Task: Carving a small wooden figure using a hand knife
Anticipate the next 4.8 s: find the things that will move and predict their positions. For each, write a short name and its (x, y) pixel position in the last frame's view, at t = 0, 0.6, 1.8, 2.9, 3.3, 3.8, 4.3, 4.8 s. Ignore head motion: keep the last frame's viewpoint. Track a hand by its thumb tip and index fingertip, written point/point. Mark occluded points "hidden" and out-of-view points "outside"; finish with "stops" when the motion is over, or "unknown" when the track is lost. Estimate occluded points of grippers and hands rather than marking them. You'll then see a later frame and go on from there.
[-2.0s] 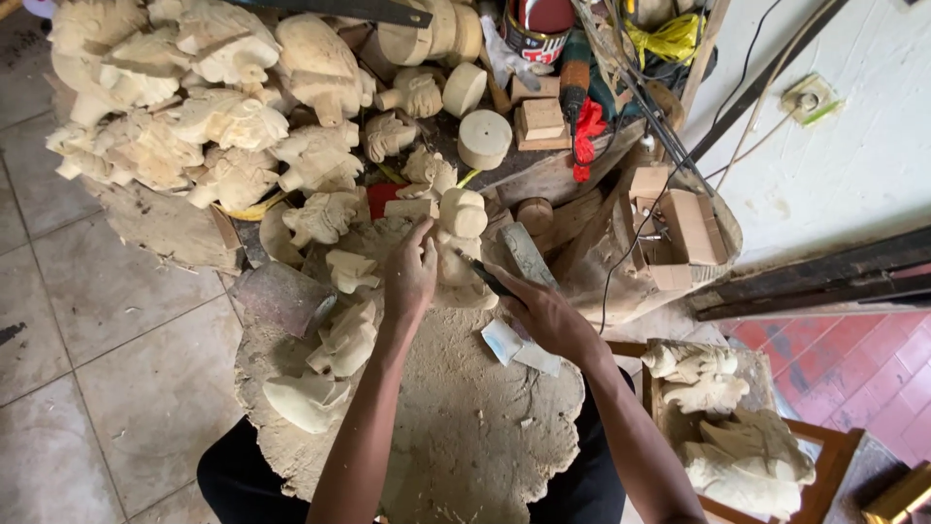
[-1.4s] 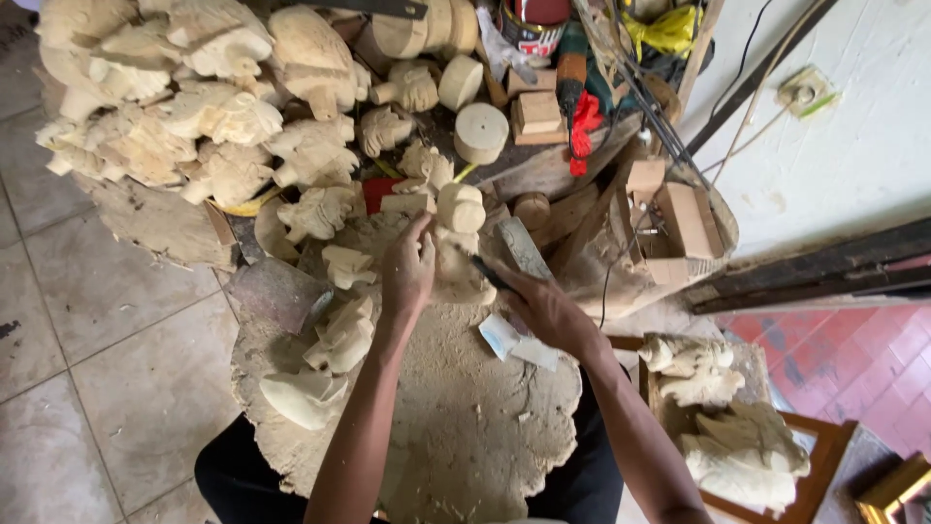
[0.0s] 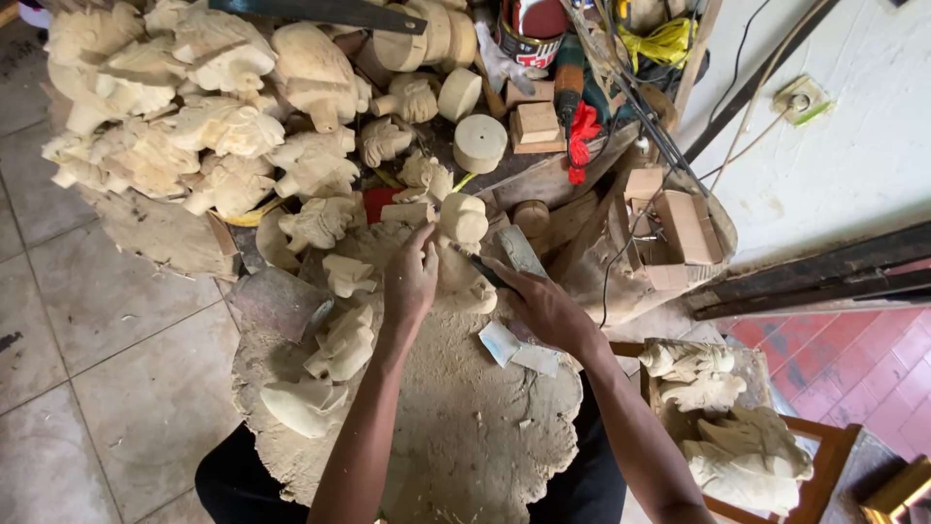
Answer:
dark-handled carving tool: (490, 274) (496, 285) (501, 279) (495, 283) (491, 283) (487, 294) (488, 293) (491, 286)
right hand: (502, 291)/(487, 261) (498, 300)/(489, 268) (508, 294)/(498, 263) (501, 296)/(492, 268) (500, 297)/(492, 269) (497, 309)/(487, 284) (502, 308)/(489, 281) (501, 300)/(490, 274)

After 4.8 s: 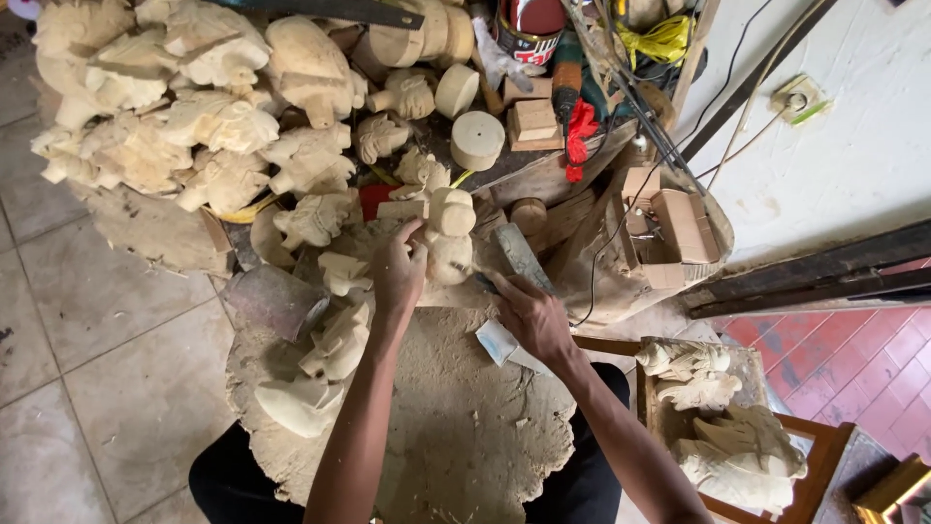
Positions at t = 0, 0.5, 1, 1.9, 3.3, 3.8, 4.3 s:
dark-handled carving tool: (487, 285) (487, 272) (491, 271) (484, 261) (480, 271) stops
right hand: (498, 300)/(487, 273) (499, 289)/(487, 259) (501, 289)/(490, 261) (502, 280)/(490, 264) (492, 279)/(468, 267) (496, 276)/(484, 266) (498, 284)/(484, 272)

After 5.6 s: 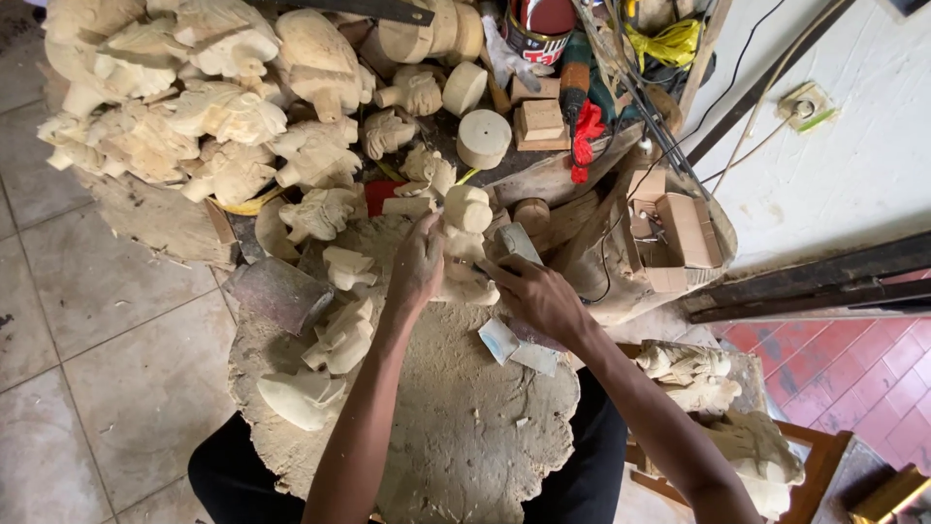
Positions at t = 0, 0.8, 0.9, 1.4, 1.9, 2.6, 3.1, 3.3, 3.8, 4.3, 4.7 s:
left hand: (435, 238)/(440, 215) (435, 240)/(440, 215) (434, 240)/(439, 215) (430, 241)/(436, 215) (431, 242)/(439, 217) (436, 242)/(441, 217) (438, 238)/(442, 212) (439, 238)/(443, 213) (433, 246)/(439, 219) (425, 255)/(435, 225) (410, 256)/(431, 222)

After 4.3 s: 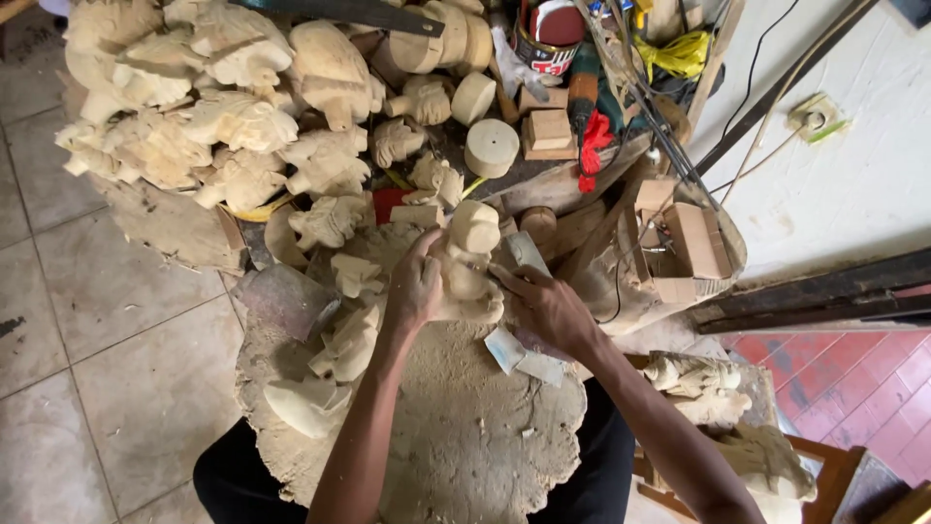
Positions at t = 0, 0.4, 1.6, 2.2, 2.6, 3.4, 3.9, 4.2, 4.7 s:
small pale wooden figure: (467, 265) (459, 265) (449, 262) (450, 261) (449, 262) (454, 268) (459, 268) (464, 268) (463, 260)
dark-handled carving tool: (498, 275) (495, 280) (496, 289) (493, 292) (491, 284) (496, 283) (494, 285) (492, 290) (497, 294)
left hand: (432, 263)/(443, 232) (417, 264)/(438, 230) (407, 257)/(425, 224) (407, 257)/(424, 222) (408, 268)/(422, 230) (415, 279)/(426, 242) (420, 278)/(432, 240) (432, 276)/(443, 239) (426, 261)/(438, 230)
right hand: (512, 300)/(493, 272) (509, 304)/(488, 278) (506, 308)/(491, 279) (500, 311)/(491, 281) (498, 307)/(487, 273) (501, 306)/(493, 290) (501, 313)/(492, 302) (500, 312)/(483, 291) (510, 319)/(494, 293)

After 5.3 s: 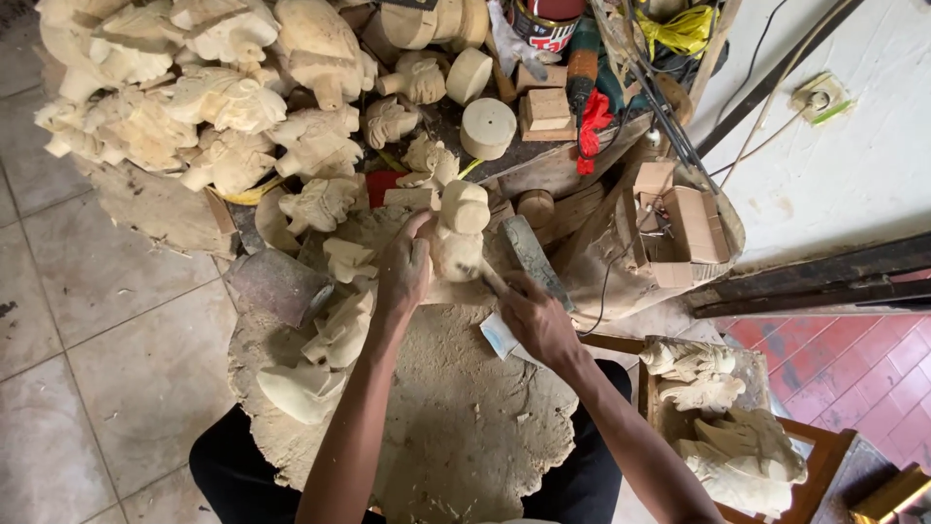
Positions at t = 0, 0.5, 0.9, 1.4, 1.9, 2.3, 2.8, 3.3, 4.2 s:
small pale wooden figure: (460, 246) (460, 242) (458, 237) (462, 237) (461, 234) (461, 236) (461, 235) (455, 235) (448, 269)
dark-handled carving tool: (489, 284) (489, 286) (487, 274) (486, 283) (487, 279) (487, 281) (491, 283) (516, 274) (506, 288)
left hand: (421, 241)/(432, 210) (421, 238)/(431, 208) (425, 230)/(430, 207) (430, 232)/(433, 209) (431, 229)/(432, 209) (430, 225)/(432, 205) (429, 228)/(431, 205) (433, 231)/(427, 210) (466, 296)/(426, 239)
right hand: (501, 302)/(492, 288) (498, 305)/(484, 287) (500, 295)/(485, 273) (494, 300)/(474, 272) (495, 297)/(476, 273) (495, 298)/(474, 273) (499, 305)/(481, 275) (512, 288)/(510, 256) (505, 296)/(494, 268)

